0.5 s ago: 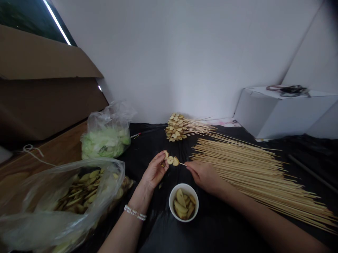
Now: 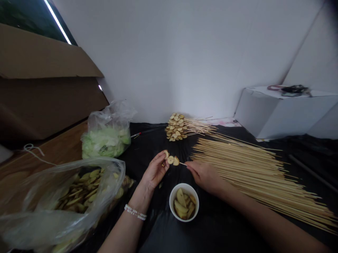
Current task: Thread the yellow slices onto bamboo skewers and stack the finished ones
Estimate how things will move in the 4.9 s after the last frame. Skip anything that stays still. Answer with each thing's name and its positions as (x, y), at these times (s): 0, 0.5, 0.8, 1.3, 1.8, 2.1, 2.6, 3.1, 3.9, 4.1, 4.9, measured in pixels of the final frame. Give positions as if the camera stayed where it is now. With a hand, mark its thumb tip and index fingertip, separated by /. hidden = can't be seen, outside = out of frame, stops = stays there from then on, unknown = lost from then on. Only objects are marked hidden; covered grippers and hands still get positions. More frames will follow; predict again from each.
left hand: (166, 155)/(166, 151) (166, 155)/(165, 152) (166, 155)/(165, 152) (167, 155)/(166, 152) (167, 155)/(167, 152) (168, 157)/(170, 152) (170, 158)/(171, 154) stops

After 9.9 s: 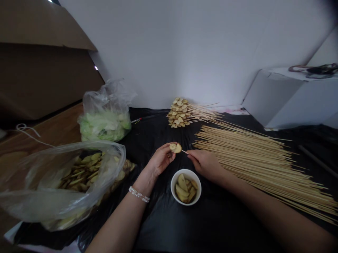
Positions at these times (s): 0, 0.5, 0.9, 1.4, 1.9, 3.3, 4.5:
left hand: (174, 147)/(176, 143) (174, 147)/(176, 144) (174, 147)/(176, 144) (174, 147)/(176, 144) (175, 147)/(177, 144) (173, 145)/(174, 141) (167, 140)/(166, 137)

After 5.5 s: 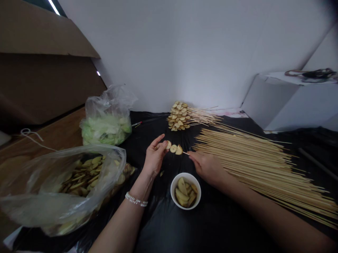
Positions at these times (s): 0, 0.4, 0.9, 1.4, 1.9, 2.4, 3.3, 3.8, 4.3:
left hand: (169, 143)/(166, 136) (167, 144)/(167, 141) (168, 143)/(168, 141) (170, 145)/(170, 143) (169, 145)/(167, 142) (170, 145)/(169, 145) (169, 142)/(171, 145) (162, 140)/(163, 141) (165, 141)/(167, 141)

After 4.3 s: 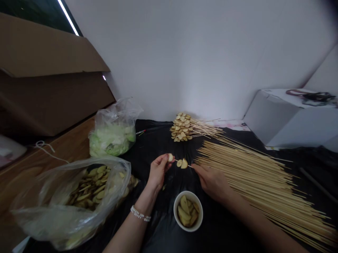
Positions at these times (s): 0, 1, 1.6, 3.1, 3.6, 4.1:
bamboo skewer with yellow slices: (184, 164) (184, 166) (183, 166) (185, 161) (199, 122) (187, 118)
small yellow slice: (171, 157) (173, 160) (174, 161) (176, 155) (192, 118) hidden
left hand: (169, 156)/(171, 155) (173, 158)/(175, 158) (173, 159)/(174, 159) (171, 158)/(175, 156) (177, 162)/(178, 161) (179, 163)/(180, 163)
right hand: (199, 172)/(191, 166) (201, 178)/(191, 168) (200, 177)/(190, 168) (199, 170)/(191, 167) (212, 128)/(208, 130) (193, 121)/(191, 121)

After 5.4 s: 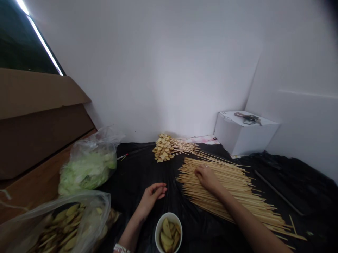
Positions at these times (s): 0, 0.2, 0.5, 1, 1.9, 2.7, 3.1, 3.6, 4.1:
yellow slice: hidden hidden hidden hidden hidden hidden hidden (172, 232) (168, 179)
left hand: (164, 186)/(165, 185) (154, 183)/(155, 179) (141, 187)/(144, 181) (110, 247)/(120, 242) (88, 228)/(91, 215) (172, 240)/(172, 243) (177, 243)/(172, 244) (175, 237)/(179, 237) (167, 178)/(166, 177)
right hand: (197, 172)/(196, 175) (197, 173)/(196, 176) (197, 174)/(196, 177) (200, 177)/(198, 179) (201, 176)/(200, 179) (200, 174)/(200, 176) (200, 174)/(200, 176) (197, 175)/(198, 176) (188, 180)/(185, 180)

